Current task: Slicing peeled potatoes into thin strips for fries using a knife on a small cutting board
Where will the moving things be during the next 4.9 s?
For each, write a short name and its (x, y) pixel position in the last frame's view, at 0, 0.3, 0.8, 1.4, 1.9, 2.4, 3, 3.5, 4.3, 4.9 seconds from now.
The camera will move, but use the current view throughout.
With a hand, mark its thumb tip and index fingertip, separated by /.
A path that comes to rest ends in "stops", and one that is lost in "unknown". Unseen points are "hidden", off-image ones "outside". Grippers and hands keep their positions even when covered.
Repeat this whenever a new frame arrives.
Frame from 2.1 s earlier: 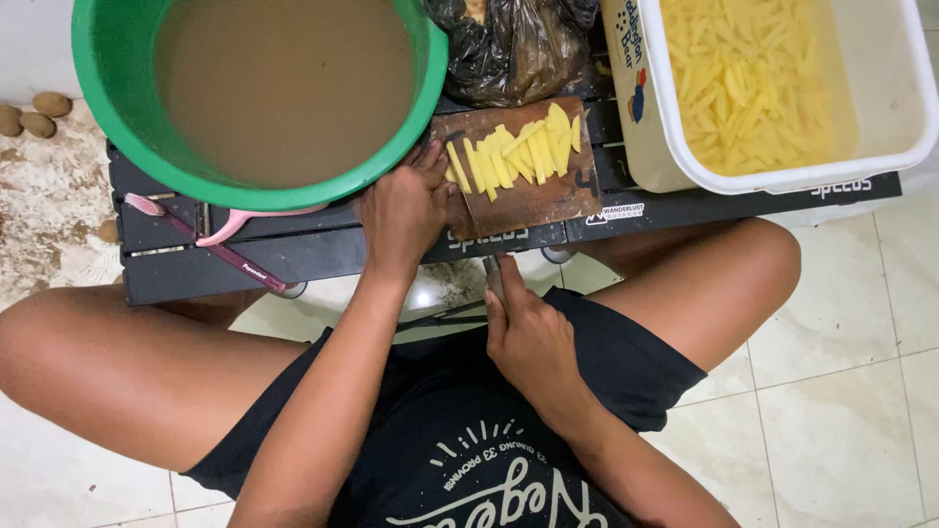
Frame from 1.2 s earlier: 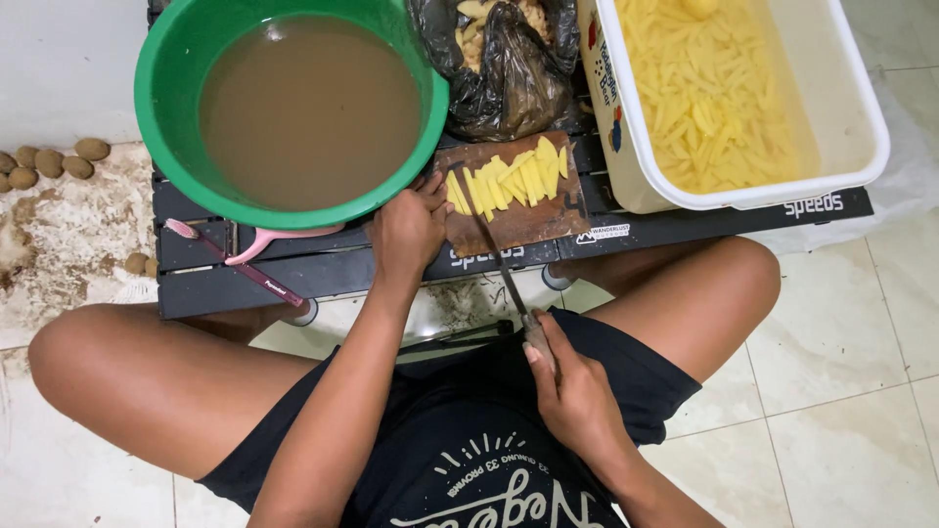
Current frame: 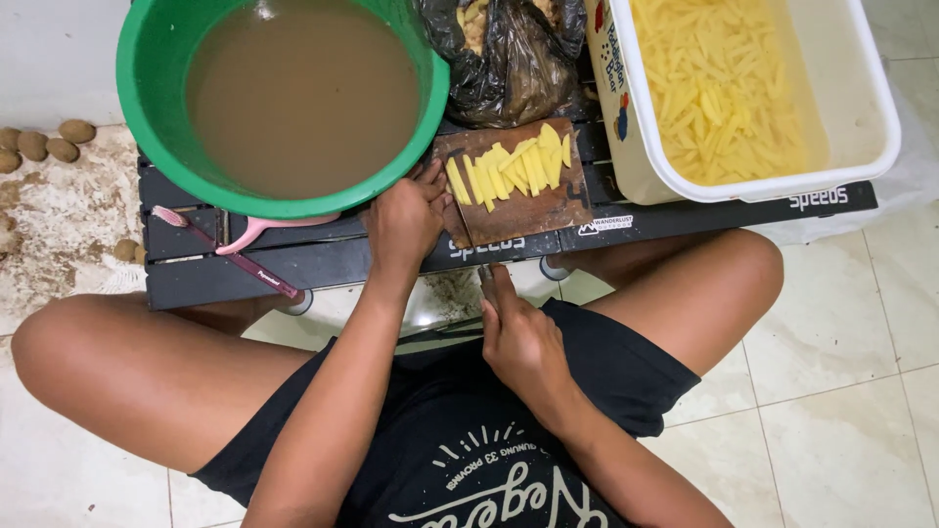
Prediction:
knife with wooden handle: (475, 252) (486, 269) (497, 251) (513, 243) (504, 242) (500, 242) stops
peeled potato slice: hidden hidden hidden hidden (423, 214) (452, 201) (464, 186) stops
left hand: (451, 197)/(454, 180) (443, 198)/(446, 183) (457, 203)/(458, 178) (462, 224)/(447, 182) (432, 232)/(420, 197) (458, 220)/(457, 181) (471, 202)/(461, 168) (464, 197)/(462, 162) stops
right hand: (483, 304)/(495, 263) (502, 333)/(514, 289) (520, 300)/(518, 270) (541, 295)/(534, 261) (509, 290)/(515, 259) (516, 288)/(521, 258) (510, 292)/(515, 257) (503, 295)/(513, 253) (510, 303)/(516, 266) (506, 304)/(513, 265)

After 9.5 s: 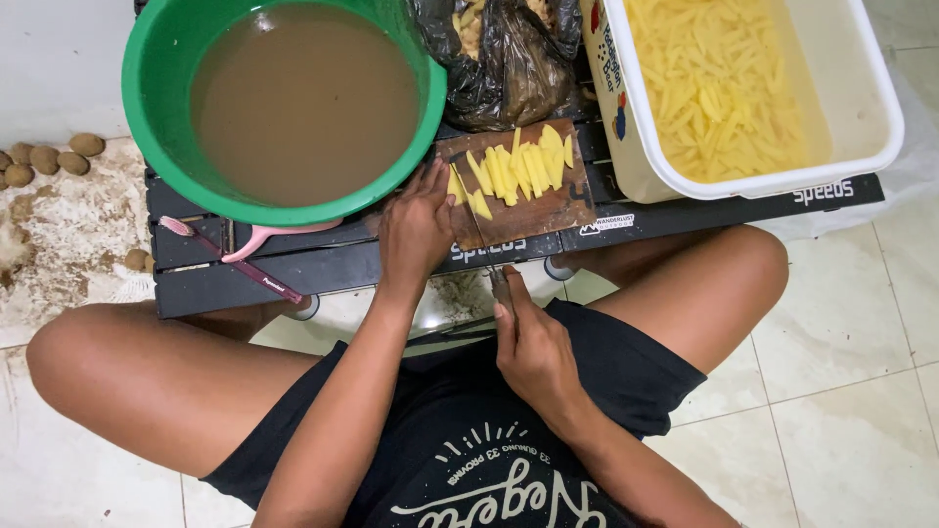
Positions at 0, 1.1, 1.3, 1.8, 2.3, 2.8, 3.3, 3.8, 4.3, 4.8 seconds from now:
right hand: (498, 310)/(504, 269) (482, 292)/(493, 256) (489, 302)/(499, 264) (501, 311)/(509, 274) (491, 306)/(499, 267) (489, 311)/(499, 270) (484, 309)/(495, 267) (490, 296)/(500, 259) (508, 305)/(512, 269) (494, 310)/(501, 268)

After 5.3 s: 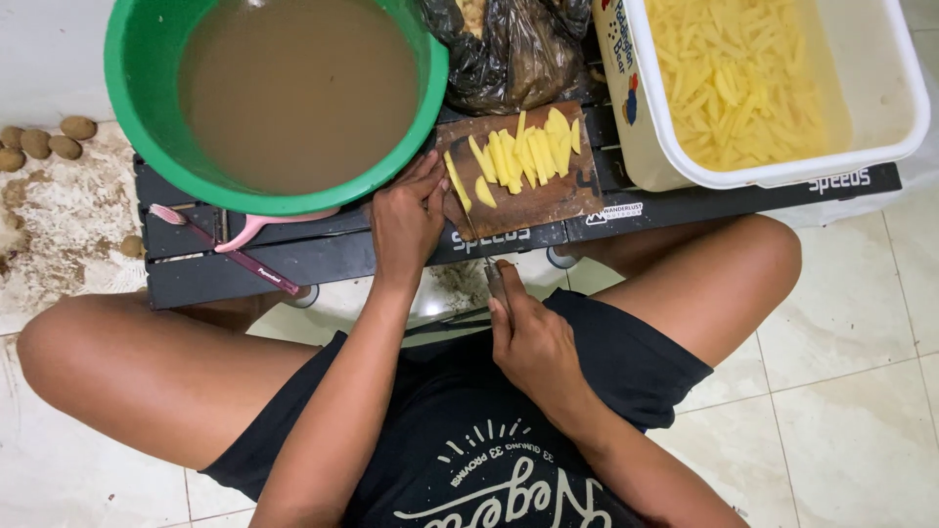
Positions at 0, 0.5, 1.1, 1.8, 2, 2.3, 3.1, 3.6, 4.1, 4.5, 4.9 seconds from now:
knife with wooden handle: (481, 248) (480, 240) (491, 248) (480, 249) (479, 249) (478, 245) (505, 266) (548, 233) (562, 247) (599, 238) (602, 220)
bunch of cut potato strips: (524, 153) (524, 153) (524, 153) (524, 153) (524, 153) (524, 153) (524, 153) (520, 160) (521, 161) (514, 167) (511, 169)
left hand: (445, 184)/(447, 165) (443, 182)/(446, 163) (441, 183)/(443, 169) (440, 183)/(442, 168) (440, 184)/(442, 170) (439, 183)/(439, 172) (442, 183)/(441, 177) (504, 238)/(512, 218) (526, 220)/(514, 183) (470, 208)/(458, 166) (443, 242)/(424, 184)
right hand: (490, 303)/(499, 261) (490, 290)/(501, 249) (504, 308)/(511, 271) (490, 304)/(500, 263) (492, 302)/(501, 264) (488, 299)/(496, 258) (541, 340)/(538, 298) (560, 280)/(562, 242) (594, 296)/(585, 262) (616, 302)/(633, 260) (610, 279)/(645, 230)

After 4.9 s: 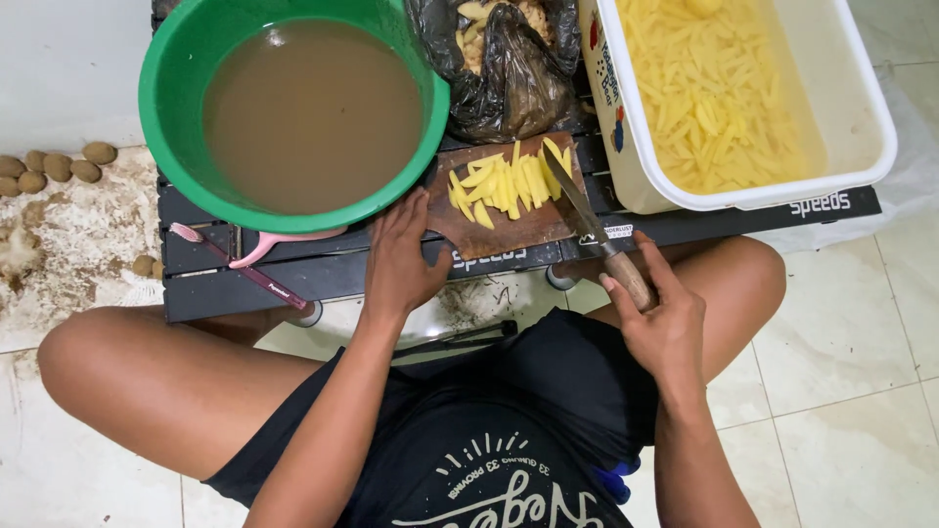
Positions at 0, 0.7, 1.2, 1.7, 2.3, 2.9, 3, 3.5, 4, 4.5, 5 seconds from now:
knife with wooden handle: (594, 229) (593, 235) (592, 237) (591, 236) (608, 229) (685, 202) (692, 190) (648, 113) (657, 117) (667, 115) (687, 114)
small wooden cutting board: (503, 198) (497, 215) (492, 226) (491, 236) (501, 226) (512, 113) (544, 85) (646, 71) (651, 69) (648, 71) (637, 75)
bunch of cut potato strips: (509, 183) (500, 200) (496, 208) (495, 217) (501, 205) (508, 87) (536, 60) (645, 54) (659, 51) (661, 55) (681, 69)
left hand: (446, 252)/(427, 197) (429, 276)/(416, 235) (434, 304)/(421, 254) (436, 321)/(419, 289) (439, 312)/(421, 293) (431, 220)/(404, 201) (451, 189)/(423, 171) (553, 101)/(523, 81) (564, 98)/(538, 73) (566, 95)/(541, 68) (563, 103)/(540, 67)
right hand: (604, 285)/(635, 238) (601, 289)/(631, 250) (600, 292)/(630, 255) (602, 292)/(632, 256) (619, 296)/(656, 256) (688, 268)/(734, 231) (693, 264)/(736, 226) (662, 194)/(682, 141) (670, 174)/(682, 132) (674, 169)/(686, 131) (694, 163)/(709, 131)

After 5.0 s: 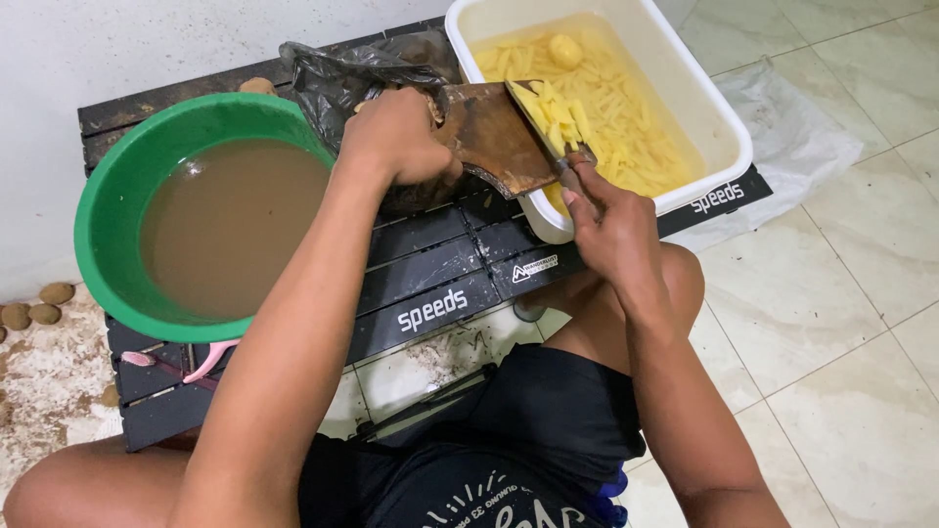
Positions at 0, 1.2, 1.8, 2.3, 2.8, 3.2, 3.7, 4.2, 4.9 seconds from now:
knife with wooden handle: (555, 158) (602, 147) (614, 193) (571, 231) (477, 271) (463, 256) (454, 247) (443, 247) (437, 242)
small wooden cutting board: (503, 136) (475, 178) (456, 171) (420, 300) (408, 277) (411, 268) (403, 266) stops
bunch of cut potato strips: (555, 116) (587, 138) stops
left hand: (445, 175)/(419, 149) (416, 274)/(398, 256) (407, 262)/(385, 249) (349, 402)/(344, 368) (345, 352)/(342, 317) (357, 329)/(340, 297) (336, 320)/(340, 307) (299, 357)/(300, 348) (245, 373)/(225, 362)
right hand: (574, 198)/(580, 167) (618, 193)/(623, 165) (635, 238)/(647, 207) (600, 288)/(610, 255) (513, 309)/(517, 277) (505, 286)/(504, 254) (496, 273)/(488, 244) (484, 265)/(477, 239) (483, 267)/(477, 243)

